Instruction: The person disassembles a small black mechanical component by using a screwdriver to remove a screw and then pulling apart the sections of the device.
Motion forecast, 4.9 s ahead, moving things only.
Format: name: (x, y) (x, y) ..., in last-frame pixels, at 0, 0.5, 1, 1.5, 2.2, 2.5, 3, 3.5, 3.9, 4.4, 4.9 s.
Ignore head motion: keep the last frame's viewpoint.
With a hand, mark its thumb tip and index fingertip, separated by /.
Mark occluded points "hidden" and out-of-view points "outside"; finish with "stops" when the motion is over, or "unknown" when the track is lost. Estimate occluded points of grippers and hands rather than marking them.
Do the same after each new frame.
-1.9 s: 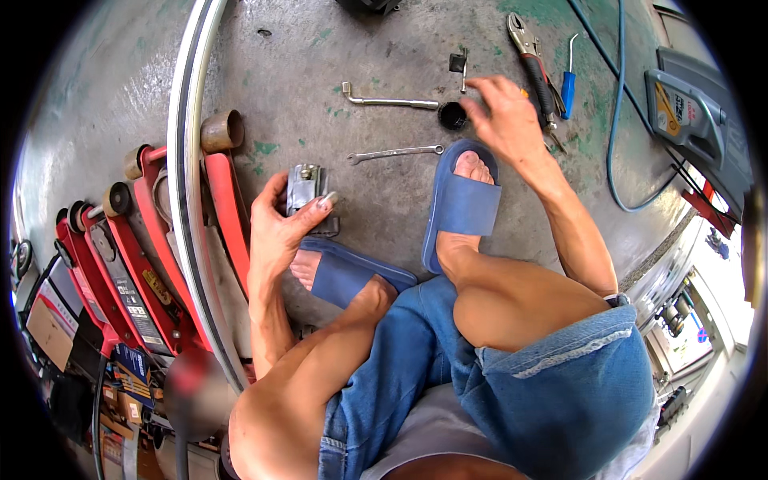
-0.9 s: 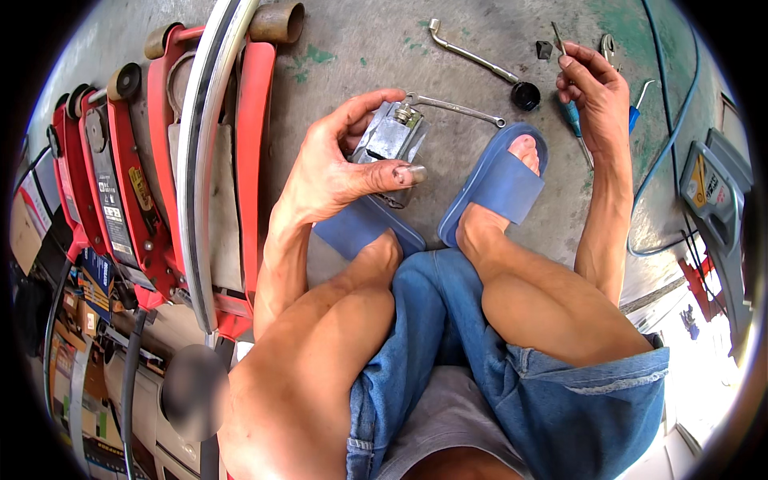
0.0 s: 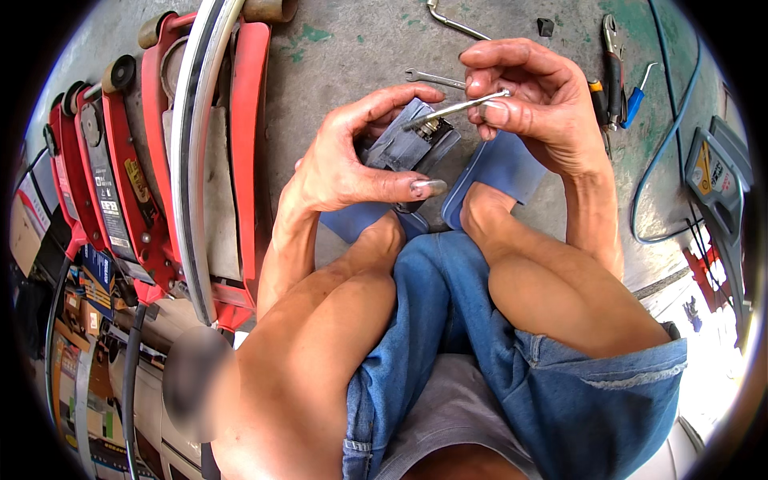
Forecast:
black and gray mechanical component: (409, 144) (403, 154) (402, 156) (410, 132) (407, 100) (398, 96) (397, 92) (395, 91) (388, 89) (380, 80) (380, 84)
long silver screw: (456, 108) (473, 97) (471, 101) (469, 70) (424, 82) (392, 85) (394, 87) (392, 88) (403, 86) (406, 84) (416, 90)
left hand: (423, 193)/(432, 94) (418, 201)/(436, 102) (415, 201)/(435, 104) (421, 149)/(418, 91) (355, 65)/(381, 67) (347, 63)/(373, 61) (345, 64)/(366, 61) (346, 63)/(366, 63) (345, 62)/(357, 64) (355, 58)/(349, 59) (367, 63)/(347, 60)
right hand: (489, 109)/(466, 57) (515, 65)/(490, 33) (511, 65)/(486, 40) (511, 48)/(492, 30) (454, 102)/(464, 80) (434, 108)/(429, 89) (439, 110)/(433, 88) (435, 113)/(430, 94) (436, 112)/(437, 90) (434, 111)/(440, 102) (443, 106)/(445, 119)

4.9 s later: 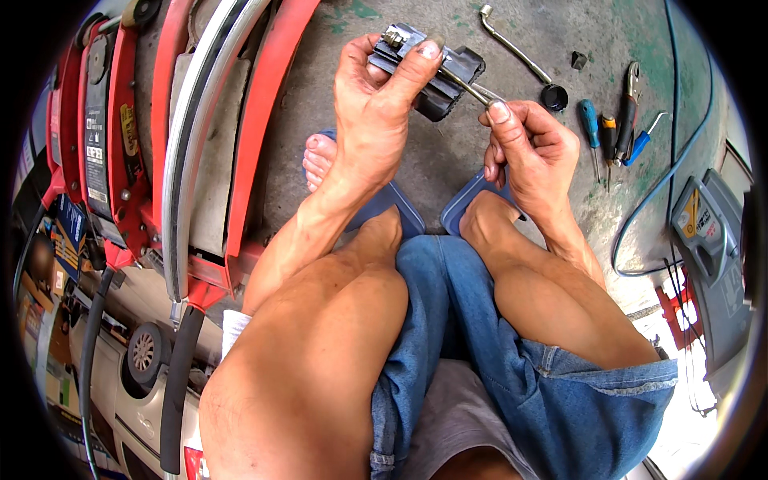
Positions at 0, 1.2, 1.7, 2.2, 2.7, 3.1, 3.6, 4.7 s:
black and gray mechanical component: (432, 72) (428, 74) (435, 83) (438, 82) (424, 76) (407, 73) (382, 75) (414, 93)
long silver screw: (466, 86) (462, 83) (459, 83) (462, 83) (459, 88) (447, 87) (618, 59) (583, 68)
left hand: (431, 47)/(401, 41) (409, 40)/(392, 40) (413, 44)/(407, 46) (419, 43)/(406, 42) (417, 46)/(394, 40) (399, 50)/(371, 44) (364, 46)/(355, 45) (432, 98)/(421, 51)
right hand: (487, 108)/(481, 121) (482, 110)/(482, 112) (477, 112)/(485, 102) (479, 112)/(489, 102) (488, 101)/(474, 127) (469, 102)/(466, 133) (619, 72)/(613, 72) (504, 84)/(507, 70)

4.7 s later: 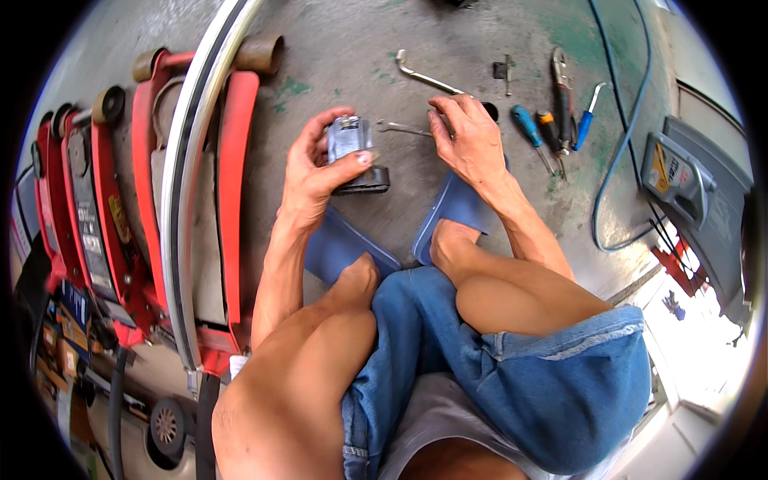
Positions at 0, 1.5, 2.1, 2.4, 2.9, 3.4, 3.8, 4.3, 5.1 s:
black and gray mechanical component: (354, 155) (352, 150) (363, 142) (369, 142) (377, 146) (367, 146) (343, 151) (344, 151) (343, 166)
silver combination wrench: (418, 131) (407, 137) (376, 139) (374, 138) (382, 136) (379, 139) (370, 136) (364, 138) (388, 128)
left hand: (368, 158)/(353, 113) (377, 178)/(346, 105) (372, 161)/(340, 115) (377, 157)/(348, 112) (379, 155)/(355, 133) (380, 154)/(349, 130) (361, 165)/(325, 151) (360, 163)/(327, 157) (366, 183)/(327, 169)
right hand: (436, 118)/(436, 104) (406, 142)/(395, 125) (404, 155)/(396, 137) (409, 156)/(402, 139) (412, 152)/(401, 133) (402, 153)/(393, 141) (375, 148)/(398, 146) (386, 150)/(395, 147) (410, 149)/(404, 138)

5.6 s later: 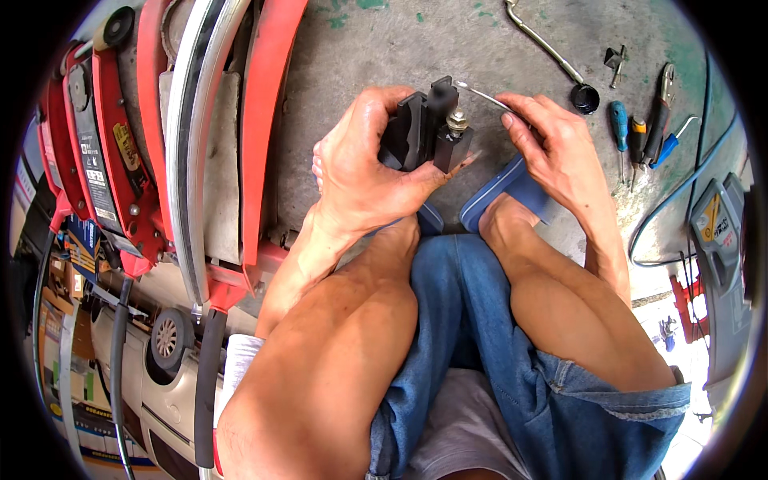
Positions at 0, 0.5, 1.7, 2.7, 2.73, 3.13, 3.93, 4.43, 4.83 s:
black and gray mechanical component: (426, 127) (438, 116) (479, 73) (585, 122) (598, 125) (614, 135) (651, 155) (672, 198) (649, 260)
silver combination wrench: (496, 102) (505, 131) (505, 131) hidden hidden hidden hidden hidden hidden
round black ribbed cap: (584, 98) (584, 98) (633, 94) (723, 250) (731, 265) (715, 299) hidden hidden hidden
left hand: (452, 151)/(413, 106) (463, 143)/(432, 96) (503, 119)/(460, 63) (563, 166)/(531, 87) (568, 167)/(538, 86) (578, 184)/(563, 90) (592, 223)/(594, 104) (635, 245)/(632, 99) (623, 296)/(652, 176)
right hand: (508, 123)/(502, 101) (542, 118)/(548, 90) (597, 123)/(628, 59) unknown

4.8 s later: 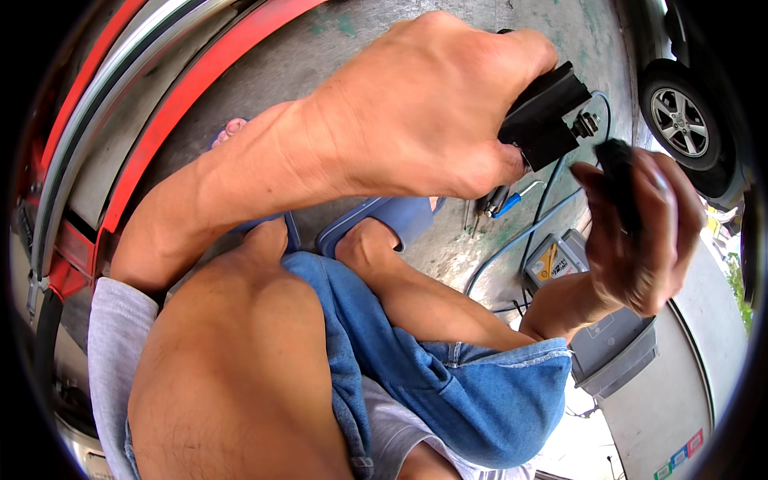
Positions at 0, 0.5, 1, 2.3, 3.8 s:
black and gray mechanical component: (544, 116) (539, 113) (527, 124) (505, 110) (521, 117)
round black ribbed cap: (619, 182) (591, 176) (573, 179) (542, 158) (556, 167)
left hand: (535, 147)/(541, 86) (502, 140)/(516, 87) (491, 145)/(507, 95) (475, 139)/(481, 85) (463, 130)/(519, 79)
right hand: (571, 167)/(623, 150) (556, 168)/(608, 158) (534, 173)/(582, 152) (502, 180)/(588, 126) (557, 187)/(579, 137)

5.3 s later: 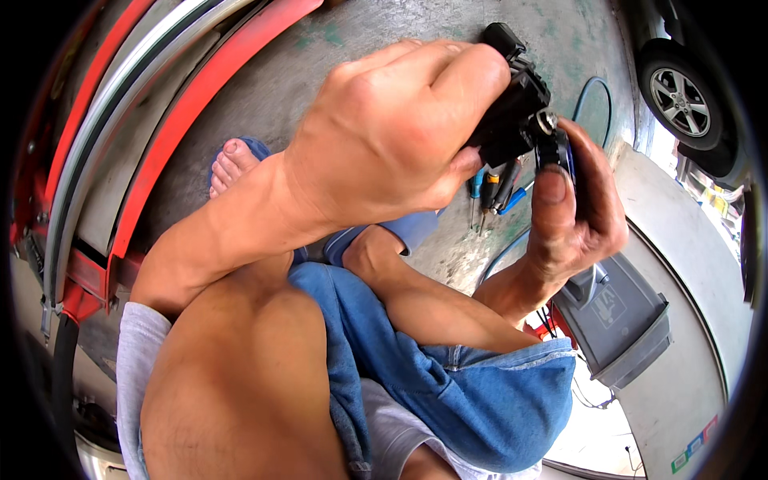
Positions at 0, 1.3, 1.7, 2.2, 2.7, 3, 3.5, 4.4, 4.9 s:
black and gray mechanical component: (510, 118) (501, 114) (505, 115) (487, 106) (483, 101) (440, 88) (401, 105) (366, 97) (364, 101)
silver combination wrench: hidden hidden hidden hidden hidden hidden hidden (379, 132) (396, 126)
round black ribbed cap: (554, 160) (547, 158) (580, 175) (535, 150) (556, 146) (515, 109) (513, 123) stops
left hand: (448, 128)/(498, 74) (444, 132)/(489, 75) (447, 132)/(491, 73) (446, 128)/(481, 71) (454, 124)/(461, 75) (439, 126)/(431, 80) (417, 152)/(409, 94) (368, 125)/(370, 76) (348, 114)/(357, 78)
right hand: (521, 154)/(559, 115) (551, 178)/(573, 128) (554, 184)/(573, 129) (526, 165)/(560, 130) (494, 146)/(533, 114) (521, 107)/(506, 96) (508, 116)/(524, 112) (388, 160)/(392, 129) (399, 142)/(400, 124)

